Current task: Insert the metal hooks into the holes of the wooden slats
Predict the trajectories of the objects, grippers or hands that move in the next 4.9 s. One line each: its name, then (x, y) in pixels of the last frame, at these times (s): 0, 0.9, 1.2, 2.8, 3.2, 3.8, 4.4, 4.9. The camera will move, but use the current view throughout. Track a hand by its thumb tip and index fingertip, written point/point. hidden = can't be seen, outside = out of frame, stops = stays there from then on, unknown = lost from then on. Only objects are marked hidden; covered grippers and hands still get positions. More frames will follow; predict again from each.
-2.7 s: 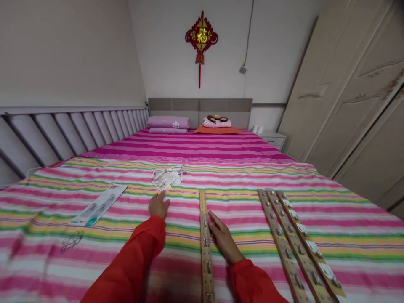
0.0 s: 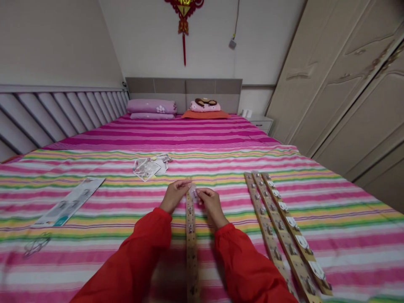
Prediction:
perforated wooden slat: (191, 226) (191, 226) (191, 226) (191, 226) (191, 226) (190, 232) (203, 230) (244, 219)
left hand: (193, 187)/(192, 181) (188, 188)/(186, 188) (189, 190)/(188, 186) (185, 202)/(179, 193) (179, 234)/(175, 220) (181, 263)/(179, 253) (202, 265)/(201, 256) (257, 257)/(249, 249)
right hand: (197, 190)/(196, 192) (192, 191)/(194, 192) (192, 191)/(191, 186) (193, 202)/(194, 195) (210, 247)/(206, 229) outside outside outside/(260, 299)

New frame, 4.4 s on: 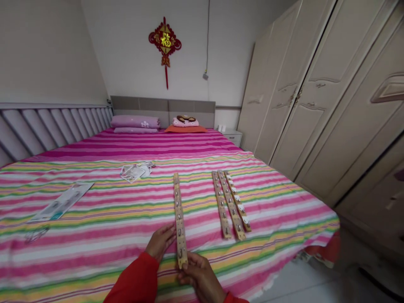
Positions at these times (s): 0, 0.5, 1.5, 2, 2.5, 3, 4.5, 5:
perforated wooden slat: (179, 210) (208, 200) (209, 198) (209, 198) (209, 198) (202, 200) (150, 201) (149, 208)
left hand: (176, 228)/(176, 223) (209, 215)/(207, 214) (160, 258)/(145, 219) (165, 234)/(140, 209) (176, 248)/(166, 226) (186, 238)/(183, 229) (142, 184)/(146, 187) (135, 182)/(140, 187)
right hand: (183, 264)/(179, 258) (212, 240)/(210, 237) (220, 250)/(246, 217) (196, 233)/(201, 208) (224, 238)/(217, 244) (206, 236)/(204, 231) (158, 232)/(155, 225) (164, 244)/(162, 235)

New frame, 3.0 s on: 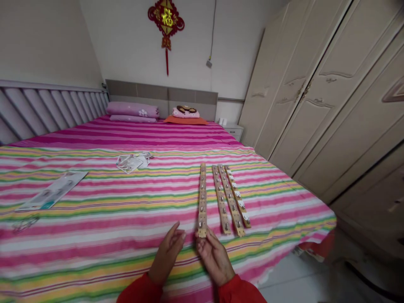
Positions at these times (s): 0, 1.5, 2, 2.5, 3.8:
perforated wooden slat: (203, 195) (147, 193) (146, 200) hidden (155, 196)
left hand: (185, 233)/(181, 223) (139, 176)/(143, 178) (132, 172)/(137, 179) unknown
right hand: (206, 232)/(203, 226) (155, 226)/(152, 219) (162, 238)/(159, 229) unknown

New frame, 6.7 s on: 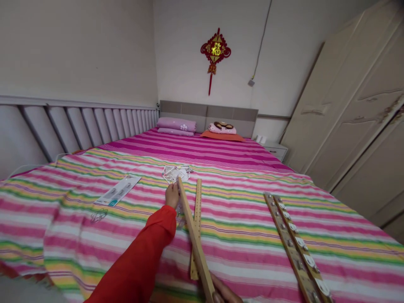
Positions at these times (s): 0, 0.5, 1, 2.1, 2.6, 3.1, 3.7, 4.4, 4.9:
perforated wooden slat: (191, 224) (211, 218) stops
perforated wooden slat: (286, 238) (286, 238) (286, 238) (248, 223) (199, 200) (197, 203) (194, 206) (191, 218) (193, 225)
left hand: (176, 182)/(178, 188) (192, 200)/(192, 193) (213, 238)/(216, 228) (215, 233)/(213, 222) (202, 215)/(203, 214) unknown

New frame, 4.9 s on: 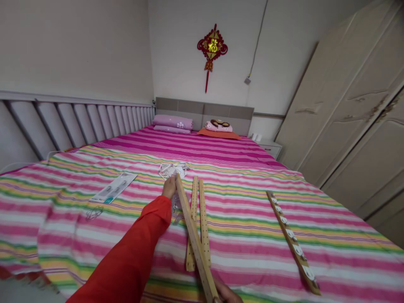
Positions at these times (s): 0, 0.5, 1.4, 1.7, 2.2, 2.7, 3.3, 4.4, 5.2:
perforated wooden slat: (189, 221) (205, 217) (212, 215) stops
perforated wooden slat: (289, 232) (289, 232) (289, 232) (288, 230) (271, 223) (205, 196) (193, 193) (188, 209) (187, 220)
left hand: (175, 173)/(178, 181) (177, 176)/(179, 179) (214, 239)/(220, 225) (215, 239)/(219, 225) (219, 230)/(218, 220) unknown

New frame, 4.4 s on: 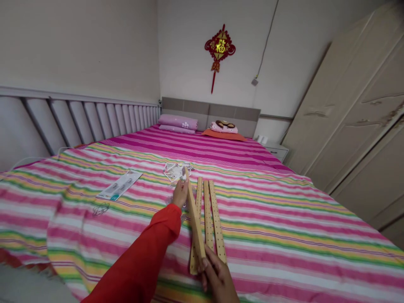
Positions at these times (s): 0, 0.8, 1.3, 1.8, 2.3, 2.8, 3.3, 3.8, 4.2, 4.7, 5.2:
perforated wooden slat: (193, 210) (191, 221) (229, 216) (228, 219) (229, 219) (228, 220) (228, 219) stops
left hand: (186, 180)/(186, 182) (176, 177)/(179, 184) (206, 216)/(207, 210) (226, 246)/(221, 229) (223, 246)/(221, 229) (222, 248)/(221, 230) (215, 242)/(210, 226) (212, 242)/(211, 227) (209, 240)/(203, 223) (198, 245)/(198, 222) (198, 244)/(197, 222)

